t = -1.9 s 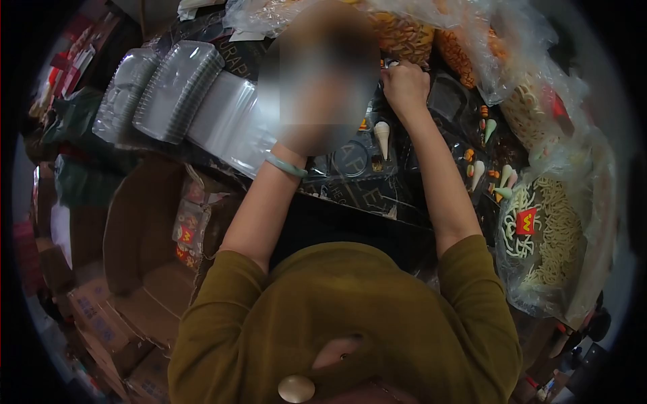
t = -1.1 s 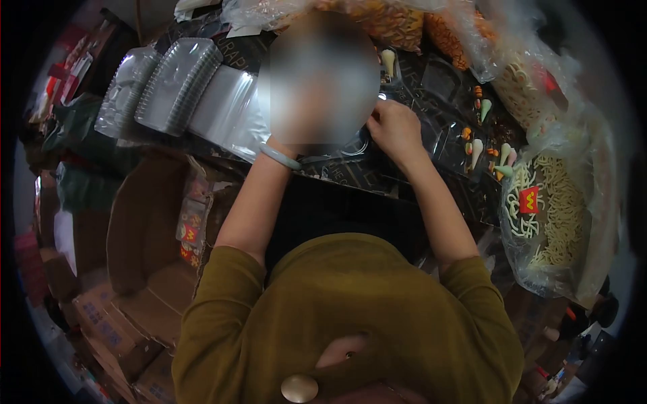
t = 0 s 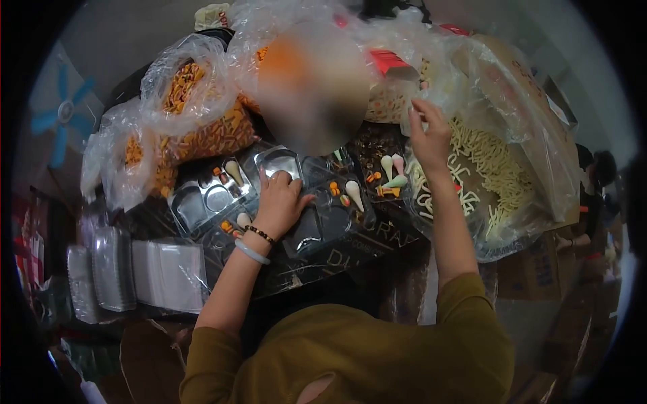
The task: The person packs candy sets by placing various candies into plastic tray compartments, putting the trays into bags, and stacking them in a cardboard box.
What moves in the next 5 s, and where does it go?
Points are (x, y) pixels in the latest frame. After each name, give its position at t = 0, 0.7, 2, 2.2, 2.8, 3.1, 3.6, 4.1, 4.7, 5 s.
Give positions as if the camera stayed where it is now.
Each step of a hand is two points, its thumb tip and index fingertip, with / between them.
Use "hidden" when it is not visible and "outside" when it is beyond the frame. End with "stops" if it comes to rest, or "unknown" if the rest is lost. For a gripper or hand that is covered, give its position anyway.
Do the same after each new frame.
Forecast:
fried egg candy: hidden hidden hidden hidden hidden hidden (210, 222) (207, 229) (203, 236) (201, 248)
small bunch of fried egg candies: hidden hidden hidden hidden (378, 58) (310, 128) (199, 222) (189, 214) (185, 233) (179, 259)
stack of red paper fry cartons: (392, 64) (392, 64) (394, 51) (394, 52) (393, 48) (381, 60) stops
left hand: (308, 201)/(297, 188) (256, 236)/(252, 221) (352, 81)/(353, 70) (355, 84)/(357, 75) (348, 94)/(345, 79) (303, 135)/(315, 128) (201, 221)/(200, 214) (192, 212)/(191, 205) (189, 231)/(188, 223) (184, 259)/(182, 248)
right hand: (414, 110)/(415, 99) (364, 40)/(361, 40) (349, 69)/(349, 66) (354, 64)/(349, 60) (377, 47)/(372, 51) (309, 130)/(309, 126) (208, 178)/(213, 171) (210, 179)/(208, 173) (208, 230)/(206, 227) (203, 240)/(203, 235)

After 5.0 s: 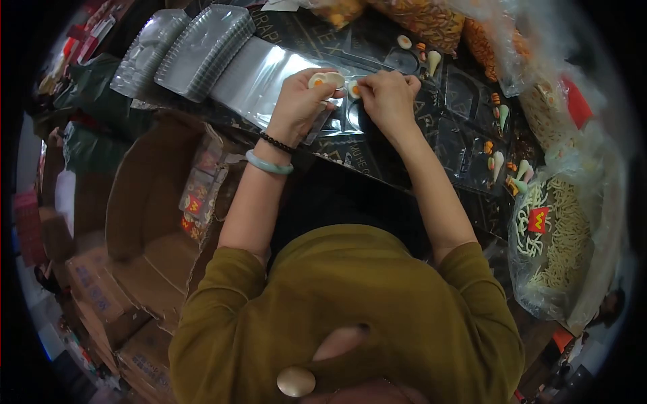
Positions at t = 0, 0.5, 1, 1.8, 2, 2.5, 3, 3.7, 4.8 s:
fried egg candy: hidden hidden (358, 82) (493, 98) stops
small bunch of fried egg candies: (326, 81) (328, 84) (328, 81) (407, 111) (424, 116) (458, 135) hidden hidden (523, 172)
left hand: (336, 83)/(335, 74) (342, 87)/(337, 74) (348, 89)/(346, 78) (429, 109)/(432, 106) (452, 123)/(449, 105) (492, 155)/(487, 135) (441, 176)/(446, 169) (439, 165)/(441, 159) unknown
right hand: (365, 84)/(366, 81) (357, 88)/(362, 86) (366, 78)/(365, 71) (494, 95)/(494, 92) (489, 94)/(489, 89) (494, 146)/(486, 140) (480, 143)/(481, 136) (480, 144)/(481, 145) unknown

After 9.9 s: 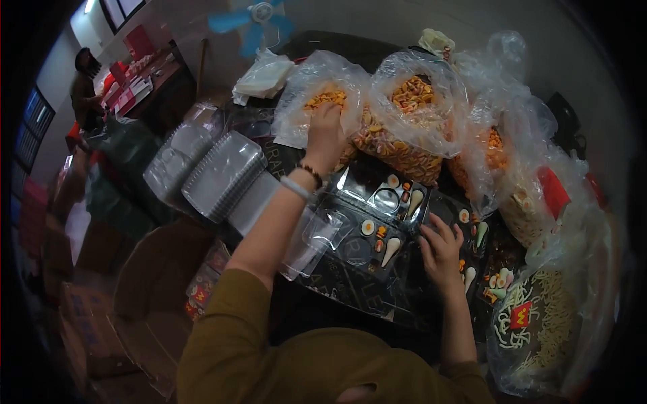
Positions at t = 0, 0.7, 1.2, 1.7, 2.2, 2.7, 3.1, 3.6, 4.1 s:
pizza slice candy: hidden hidden hidden (430, 241) (468, 232) (472, 233) (475, 234) (479, 235) hidden
pizza slice candy: hidden hidden hidden (421, 231) (444, 235) (468, 232) stops
small bunch of pizza slice candies: hidden hidden (335, 111) (406, 244) (433, 234) (454, 226) hidden hidden hidden
left hand: (343, 123)/(343, 113) (338, 106)/(338, 101) (335, 104)/(340, 104) (421, 239)/(427, 234) (445, 235)/(447, 231) (463, 232)/(465, 228) stops
right hand: (421, 242)/(423, 228) (421, 242)/(422, 229) (422, 240)/(423, 226) (433, 245)/(431, 236) (468, 233)/(468, 229) (468, 233)/(465, 230) (467, 240)/(463, 236) (481, 240)/(478, 234) (475, 236)/(474, 232)

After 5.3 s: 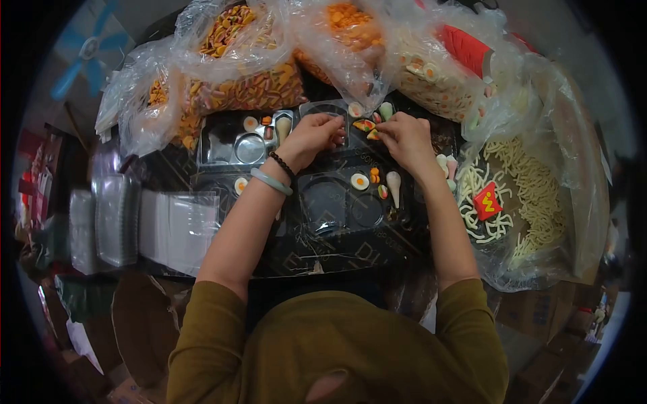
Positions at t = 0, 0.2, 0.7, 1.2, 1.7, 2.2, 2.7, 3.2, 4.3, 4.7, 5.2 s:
pizza slice candy: hidden (335, 128) (355, 125) (357, 128) (364, 139) (358, 127) (364, 127) (368, 126) (363, 127) (365, 123) (357, 127)
left hand: (341, 125)/(344, 125) (342, 134)/(347, 119) (339, 125)/(340, 120) (353, 132)/(354, 125) (354, 131)/(351, 124) (387, 163)/(398, 150) (381, 161)/(386, 155) (357, 129)/(358, 123) (355, 128)/(354, 123) (356, 127)/(356, 119) (234, 36)/(231, 30)
right hand: (378, 135)/(381, 135) (370, 134)/(374, 132) (362, 124)/(362, 124) (363, 126)/(362, 125) (370, 143)/(374, 141) (413, 153)/(390, 148) (459, 305)/(457, 303) (395, 154)/(396, 145) (371, 135)/(371, 131) (377, 138)/(368, 134) (370, 178)/(367, 169)

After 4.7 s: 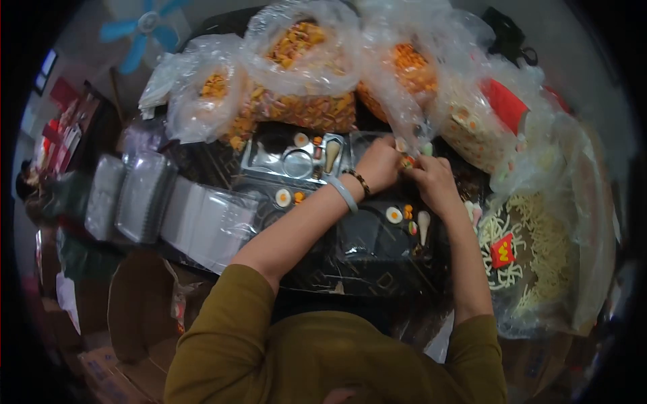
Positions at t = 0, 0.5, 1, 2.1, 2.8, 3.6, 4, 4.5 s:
pizza slice candy: hidden hidden hidden (347, 184) (412, 173) (407, 168) (409, 178) (404, 182)
small bunch of pizza slice candies: hidden hidden hidden (341, 170) (369, 181) hidden hidden (380, 209)
left hand: (399, 164)/(401, 156) (302, 52)/(298, 45) (232, 96)/(232, 87) (348, 190)/(357, 166) (376, 170)/(384, 166) (400, 162)/(395, 156) (402, 174)/(410, 169) (397, 219)/(398, 205)
right hand: (417, 178)/(409, 173) (407, 213)/(406, 205) (403, 222)/(401, 214) (357, 189)/(355, 178) (416, 176)/(418, 169) (412, 184)/(409, 176) (425, 174)/(418, 166) (412, 217)/(411, 210)

